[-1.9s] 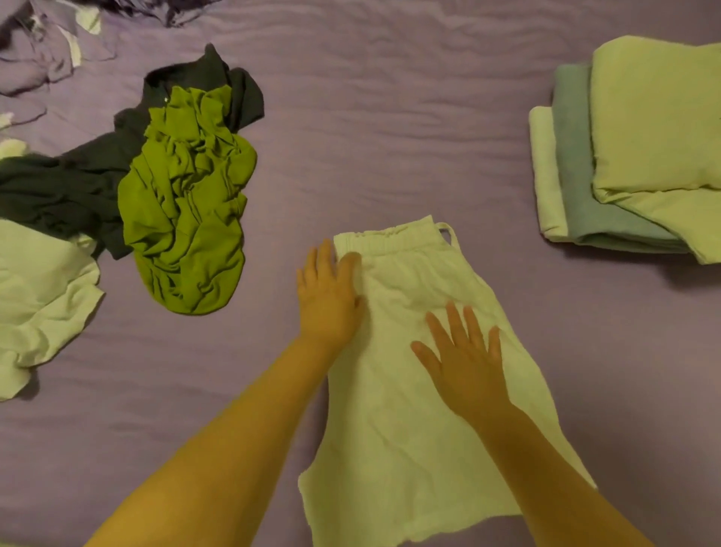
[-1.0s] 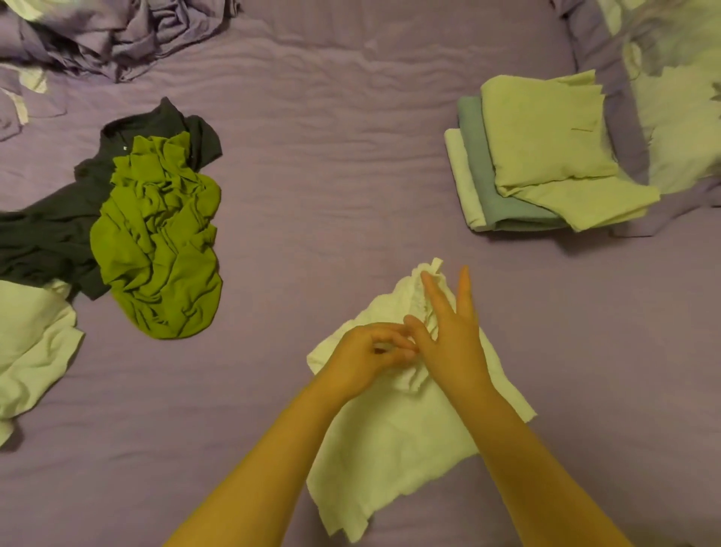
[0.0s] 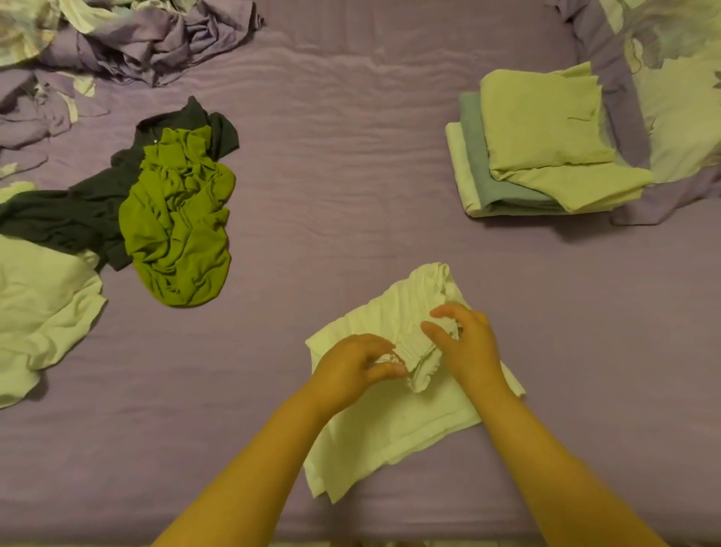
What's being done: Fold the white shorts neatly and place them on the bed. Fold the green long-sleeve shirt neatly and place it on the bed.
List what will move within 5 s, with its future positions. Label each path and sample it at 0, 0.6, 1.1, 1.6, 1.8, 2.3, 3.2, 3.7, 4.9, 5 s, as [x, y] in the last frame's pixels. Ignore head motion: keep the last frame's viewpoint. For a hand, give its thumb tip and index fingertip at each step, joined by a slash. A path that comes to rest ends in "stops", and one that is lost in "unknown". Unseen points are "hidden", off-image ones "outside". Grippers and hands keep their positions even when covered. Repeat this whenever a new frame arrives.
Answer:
white shorts: [403, 381] [404, 394] [399, 394] [436, 347] [484, 279] [611, 144] [541, 170] [527, 173] [523, 142] [523, 142]
left hand: [407, 364]/[406, 359] [396, 364]/[406, 339] [416, 331]/[396, 314] [444, 276]/[433, 277] [488, 210]/[477, 214] [609, 23]/[602, 42] [536, 61]/[531, 61] [551, 119]/[530, 118] [319, 238]/[312, 240] [274, 245]/[270, 249]
right hand: [424, 322]/[429, 312] [420, 396]/[430, 352] [437, 384]/[497, 368] [487, 298]/[528, 261] [537, 217]/[598, 162] outside [609, 97]/[630, 73] [550, 128]/[555, 108] [395, 183]/[393, 172] [356, 201]/[357, 192]

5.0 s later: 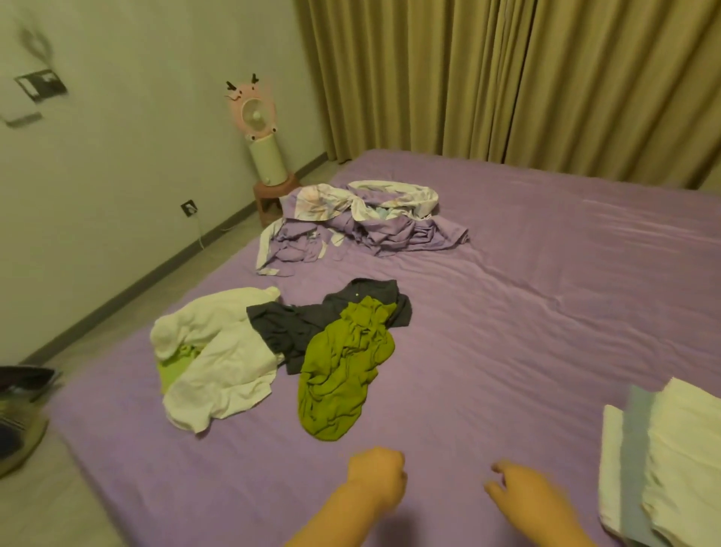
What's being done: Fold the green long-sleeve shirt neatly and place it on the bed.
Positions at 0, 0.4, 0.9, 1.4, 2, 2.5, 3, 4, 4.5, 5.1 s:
green long-sleeve shirt: [342, 367] [342, 367] [356, 369] [353, 353] [474, 387] [537, 421] [508, 401] [437, 408] [438, 460] outside
left hand: [400, 466]/[395, 458] [307, 418]/[306, 423] [307, 388]/[308, 376] [317, 345]/[317, 347] [339, 169]/[300, 218] [473, 70]/[464, 239] [644, 22]/[631, 105] [400, 441]/[418, 285] [403, 328]/[423, 364] outside
right hand: [481, 472]/[485, 454] [358, 419]/[368, 412] [318, 413]/[328, 399] [358, 364]/[353, 361] [589, 204]/[566, 206] outside outside [442, 124]/[431, 186] [426, 515]/[424, 463] outside/[484, 511]

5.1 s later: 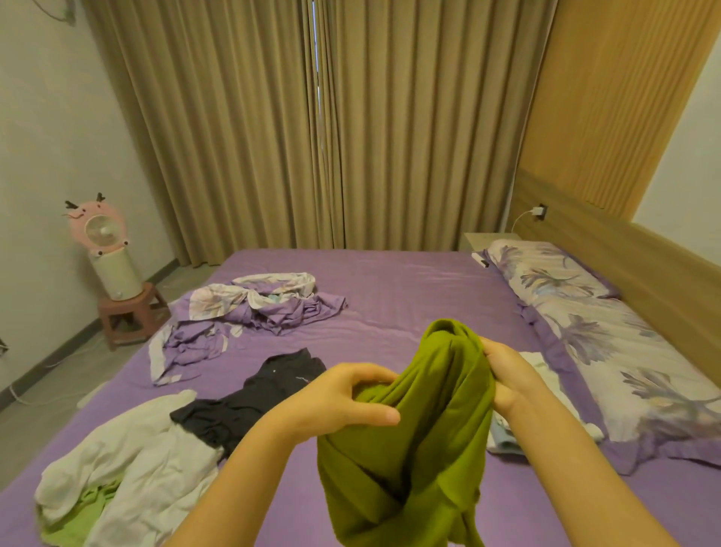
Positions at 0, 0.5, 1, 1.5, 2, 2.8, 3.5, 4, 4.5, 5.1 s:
green long-sleeve shirt: [415, 445] [389, 426] [366, 402] [416, 407] [486, 413] [439, 387] [473, 400] [474, 395] [455, 369] [411, 362]
left hand: [399, 410]/[406, 384] [406, 320]/[415, 323] [375, 289]/[388, 294] [392, 324]/[384, 310] [461, 327]/[463, 332] [381, 300]/[362, 317] [469, 335]/[496, 314] [464, 309]/[451, 322] [417, 216]/[426, 240] [326, 258]/[324, 276]
right hand: [446, 337]/[438, 343] [432, 362]/[424, 355] [392, 353]/[396, 341] [452, 307]/[444, 309] [489, 362]/[493, 325] [481, 316]/[473, 318] [489, 335]/[480, 335] [485, 324]/[469, 327] [459, 354]/[457, 340] [470, 256]/[470, 256]

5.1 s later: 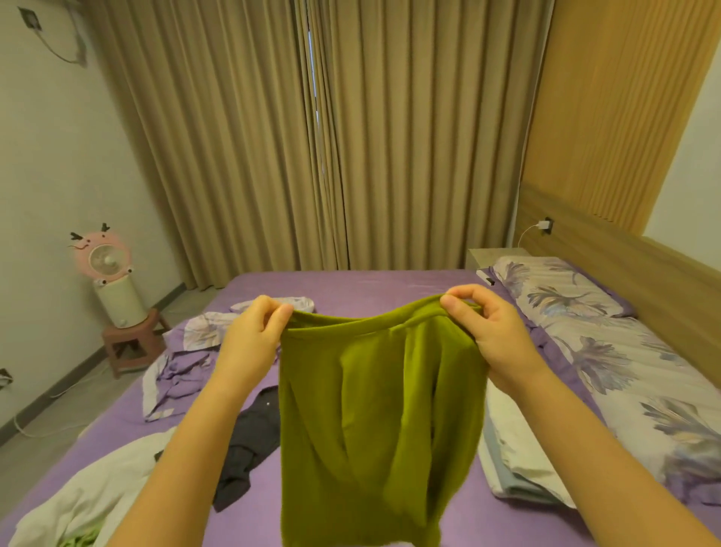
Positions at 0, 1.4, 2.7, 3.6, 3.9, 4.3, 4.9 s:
green long-sleeve shirt: [377, 423] [397, 417] [409, 410] [416, 428] [423, 415] [422, 426] [433, 494]
left hand: [288, 302]/[287, 321] [324, 298]/[346, 301] [371, 272]/[398, 289] [277, 293]/[291, 296] [258, 298]/[272, 299] [253, 301]/[267, 303] [352, 320]/[369, 343]
right hand: [442, 299]/[441, 300] [502, 320]/[484, 324] [448, 345]/[445, 304] [508, 314]/[508, 287] [508, 316]/[508, 312] [536, 273]/[524, 275] [378, 383]/[395, 372]

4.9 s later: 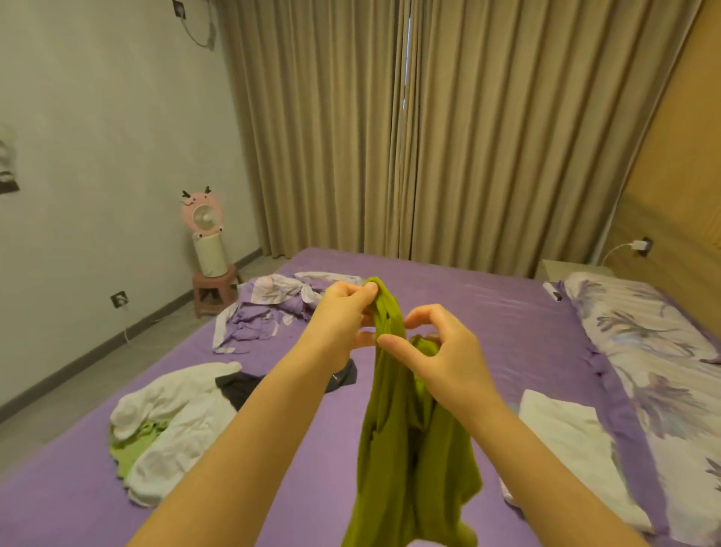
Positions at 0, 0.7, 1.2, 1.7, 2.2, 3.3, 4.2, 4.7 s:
green long-sleeve shirt: [411, 434] [407, 437] [445, 441] [422, 432] [459, 432] [435, 435] [432, 433] [424, 438]
left hand: [376, 283]/[386, 304] [405, 426]/[395, 375] [395, 351]/[414, 365] [406, 345]/[407, 356] [423, 349]/[422, 359] [416, 348]/[409, 354] [406, 340]/[435, 363] [416, 383]/[429, 370]
right hand: [383, 334]/[401, 331] [420, 329]/[415, 333] [477, 349]/[478, 348] [447, 365]/[446, 366] [478, 341]/[474, 343] [461, 376]/[448, 374] [440, 364]/[436, 365] [457, 345]/[434, 366]

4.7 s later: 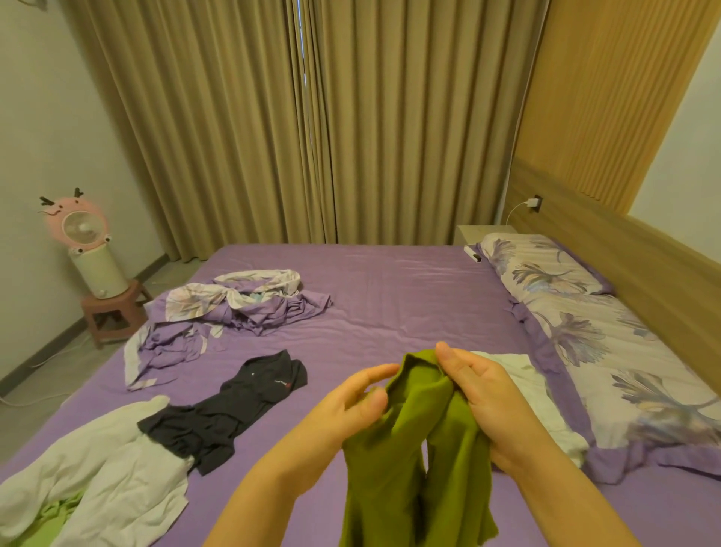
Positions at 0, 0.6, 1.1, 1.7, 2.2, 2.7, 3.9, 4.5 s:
green long-sleeve shirt: [419, 457] [419, 478] [428, 424] [390, 443] [393, 436] [351, 479] outside [317, 509]
left hand: [402, 400]/[404, 373] [353, 323]/[369, 375] [339, 427]/[313, 434] [334, 400]/[328, 373] [291, 324]/[307, 322] [232, 356]/[220, 367] [246, 449]/[233, 456] [268, 437]/[260, 439]
right hand: [435, 342]/[411, 369] [478, 386]/[486, 367] [458, 288]/[455, 282] [478, 314]/[459, 296] [462, 313]/[450, 311] [451, 368]/[459, 372] [366, 450]/[364, 467] [380, 439]/[380, 444]

